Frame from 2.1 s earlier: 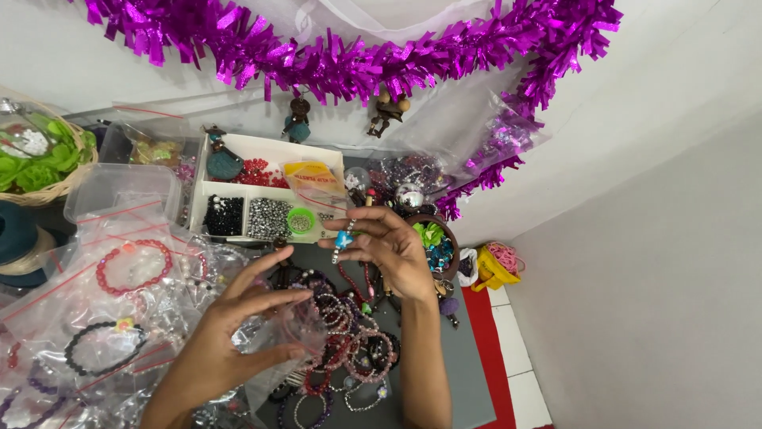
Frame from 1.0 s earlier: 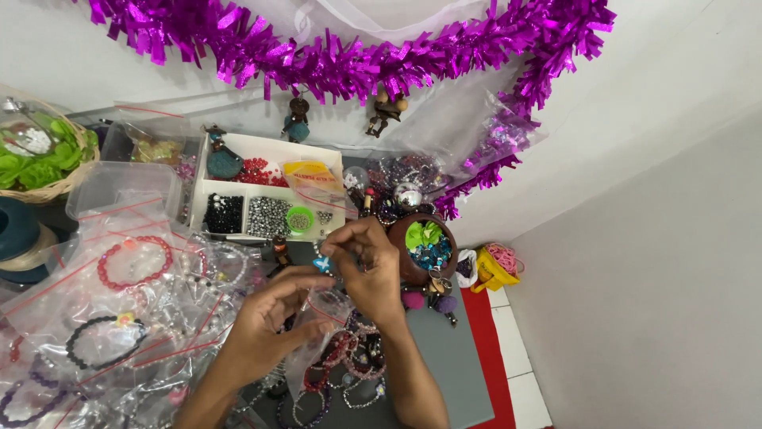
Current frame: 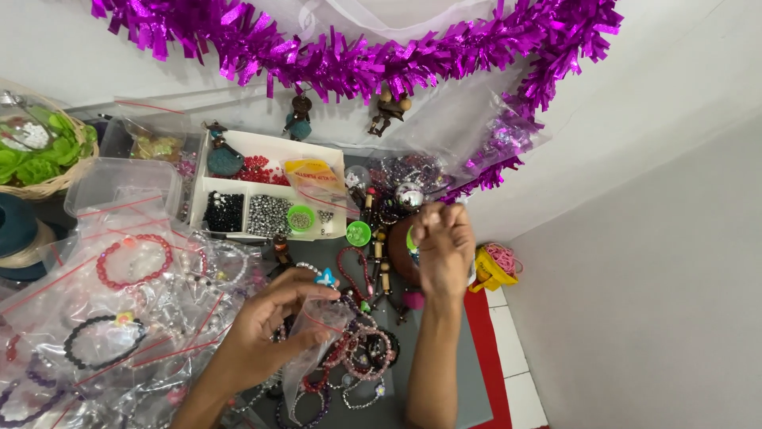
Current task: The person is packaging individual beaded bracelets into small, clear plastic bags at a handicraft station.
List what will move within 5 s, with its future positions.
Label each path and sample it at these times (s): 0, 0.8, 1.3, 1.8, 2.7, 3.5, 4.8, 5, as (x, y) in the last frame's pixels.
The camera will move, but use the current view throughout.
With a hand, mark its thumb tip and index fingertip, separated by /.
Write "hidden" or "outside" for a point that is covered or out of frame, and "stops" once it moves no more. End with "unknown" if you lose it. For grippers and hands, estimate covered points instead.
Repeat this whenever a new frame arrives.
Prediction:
silver bead bracelet with blue butterfly charm: (314, 278) (314, 283) (311, 281) (310, 277) (351, 250) (344, 268) stops
small clear zip bag: (312, 344) (307, 353) (304, 347) (306, 343) (291, 301) (289, 298) (289, 343) (296, 348)
left hand: (327, 330)/(338, 295) (334, 343)/(342, 309) (327, 342)/(334, 306) (328, 345)/(338, 298) (309, 309)/(293, 254) (312, 313)/(300, 255) (330, 308)/(339, 289) (328, 309)/(332, 316)
right hand: (428, 223)/(442, 229) (332, 263)/(338, 271) (361, 241)/(365, 251) (338, 268)/(332, 258) (376, 240)/(367, 230) (368, 253)/(357, 245) stops

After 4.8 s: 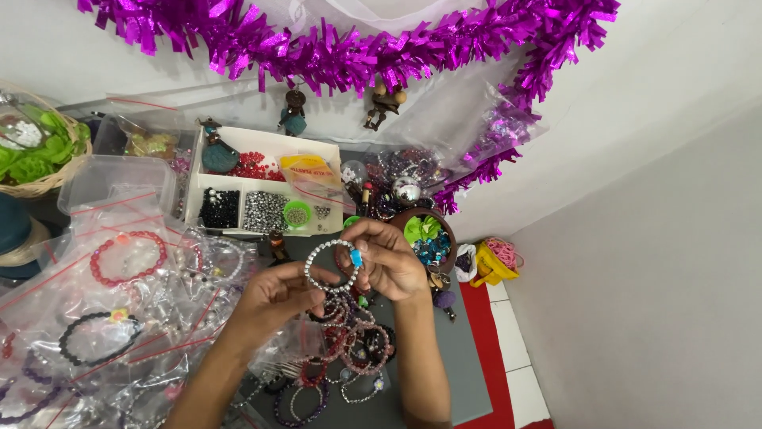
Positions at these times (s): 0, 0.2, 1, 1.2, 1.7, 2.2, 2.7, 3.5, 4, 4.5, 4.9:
silver bead bracelet with blue butterfly charm: (332, 266) (335, 265) (371, 210) (369, 211) (353, 259) (349, 266) (357, 262) (345, 272) (366, 259) (365, 257) (355, 263)
small clear zip bag: (283, 336) (290, 340) (179, 364) (197, 340) (257, 316) (284, 283) (298, 264) (302, 300) (313, 269) (310, 264) (302, 256)
left hand: (324, 300)/(333, 282) (321, 301)/(326, 308) (90, 368)/(115, 382) (187, 344)/(179, 285) (264, 305)/(233, 230) (149, 283)/(163, 282) (173, 279)/(25, 234) (301, 277)/(303, 258) unknown
right hand: (357, 249)/(345, 243) (358, 245)/(347, 237) (397, 210)/(394, 196) (393, 210)/(391, 196) (359, 244)/(336, 242) (326, 273)/(320, 275) (339, 253)/(331, 259) (320, 276)/(319, 280) (343, 253)/(344, 260) (346, 248)/(344, 257) (342, 248)/(337, 255)

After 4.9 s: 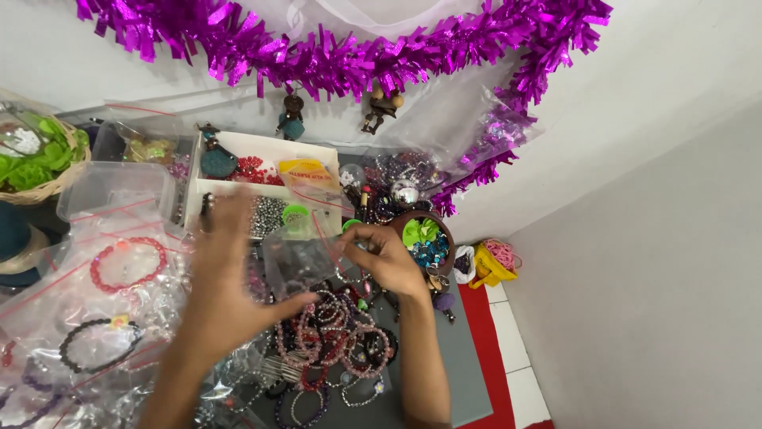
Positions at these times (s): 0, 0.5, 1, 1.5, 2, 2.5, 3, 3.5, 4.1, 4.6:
silver bead bracelet with blue butterfly charm: (354, 262) (344, 251) (345, 238) (319, 250) (312, 255) (300, 257) (292, 262) (316, 245) (301, 238) (298, 239)
small clear zip bag: (301, 256) (287, 251) (280, 255) (281, 261) (287, 263) (289, 262) (296, 265) (306, 244) stops
left hand: (314, 306)/(242, 190) (313, 280)/(297, 219) (302, 287)/(296, 217) (312, 287)/(305, 217) (319, 287)/(308, 217) (317, 284)/(312, 221) (327, 301)/(319, 228) (269, 243)/(280, 222) (265, 244)/(291, 216) (310, 261)/(299, 217)
right hand: (340, 248)/(336, 255) (347, 242)/(330, 230) (364, 238)/(364, 218) (337, 243)/(340, 226) (329, 244)/(337, 237) (319, 262)/(327, 232) (322, 262)/(316, 244) (342, 244)/(348, 230) (332, 242)/(343, 234) (328, 243)/(341, 240)

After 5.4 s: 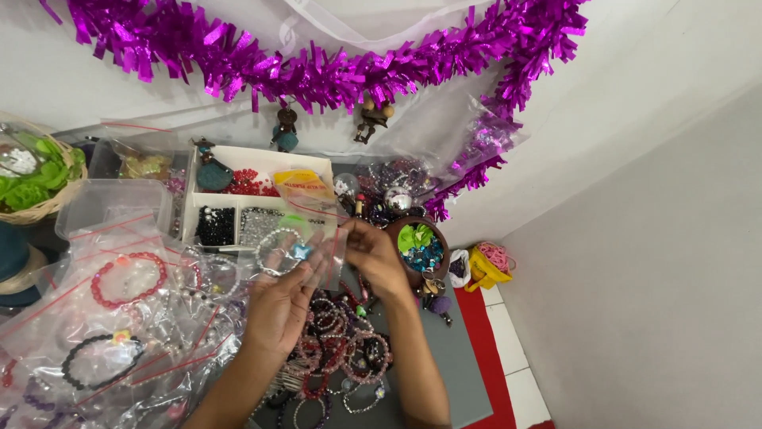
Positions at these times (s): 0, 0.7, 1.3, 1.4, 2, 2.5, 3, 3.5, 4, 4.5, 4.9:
silver bead bracelet with blue butterfly charm: (281, 251) (280, 248) (281, 246) (278, 246) (272, 239) (266, 237) (265, 237) (260, 233) (257, 232) (264, 235) (274, 240)
small clear zip bag: (295, 250) (294, 247) (292, 244) (290, 244) (282, 238) (275, 236) (274, 236) (268, 232) (266, 230) (273, 233) (283, 238)
left hand: (307, 267)/(297, 234) (296, 262)/(296, 232) (287, 254)/(299, 228) (286, 255)/(298, 228) (284, 251)/(288, 224) (238, 245)/(279, 226) (223, 248)/(281, 221) (213, 249)/(278, 215) (208, 246)/(271, 211) (215, 248)/(278, 216) (228, 252)/(287, 223)
right hand: (336, 253)/(336, 245) (339, 240)/(337, 240) (344, 236)/(341, 237) (344, 234)/(339, 236) (325, 246)/(322, 245) (318, 251)/(317, 251) (313, 256)/(313, 257) (312, 264)/(312, 262) (306, 269)/(308, 264) (311, 260)/(316, 261) (322, 246)/(326, 251)

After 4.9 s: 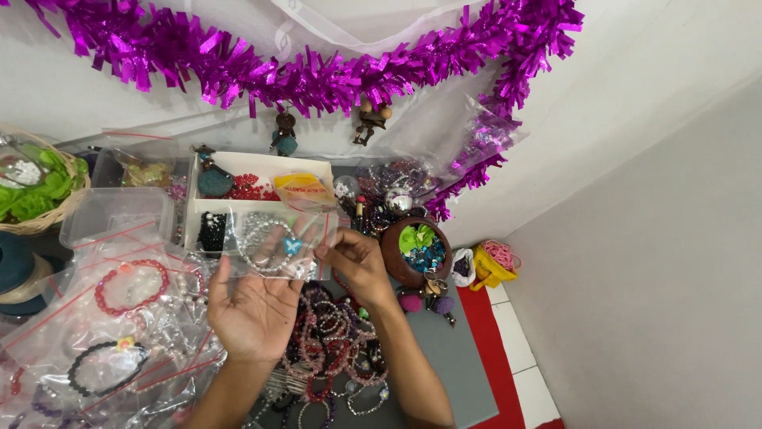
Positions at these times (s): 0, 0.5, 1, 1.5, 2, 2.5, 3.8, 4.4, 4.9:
silver bead bracelet with blue butterfly charm: (270, 245) (287, 256) (282, 254) (286, 318) (263, 298) (241, 279) stops
small clear zip bag: (279, 243) (294, 251) (289, 251) (280, 322) (257, 305) (235, 288) stops
left hand: (224, 259)/(282, 228) (243, 262)/(297, 238) (223, 264)/(260, 239) (37, 285)/(52, 255) outside/(4, 264) (24, 282)/(36, 257) (108, 257)/(123, 241) (104, 257)/(121, 241) (112, 255)/(128, 238)
right hand: (319, 250)/(323, 255) (339, 231)/(338, 233) (334, 239)/(336, 235) (291, 289)/(286, 293) (201, 285)/(187, 256) (310, 218)/(306, 217) (326, 207)/(300, 191) (306, 198)/(305, 192) (312, 207)/(306, 207)

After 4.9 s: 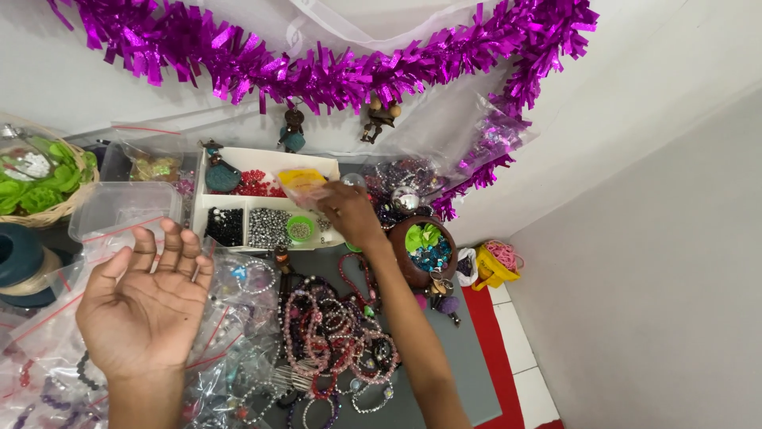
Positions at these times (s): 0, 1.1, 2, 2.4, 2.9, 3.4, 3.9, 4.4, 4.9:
small clear zip bag: hidden (307, 181) (343, 182) (303, 223) (312, 255) (312, 259) (303, 248) (293, 267) (303, 253)
left hand: (125, 252)/(141, 236) (132, 254)/(147, 238) (163, 253)/(175, 240) (248, 267)/(259, 254) (310, 291)/(301, 262) (312, 285)/(310, 268) (302, 269)/(296, 270) (286, 267)/(278, 266) (310, 275)/(305, 281)
right hand: (321, 205)/(315, 205) (335, 187)/(335, 186) (378, 178)/(372, 169) (346, 234)/(345, 235) (308, 269)/(312, 269) (310, 266)/(313, 268) (304, 266)/(306, 268) (318, 264)/(327, 262) (317, 272)/(314, 243)

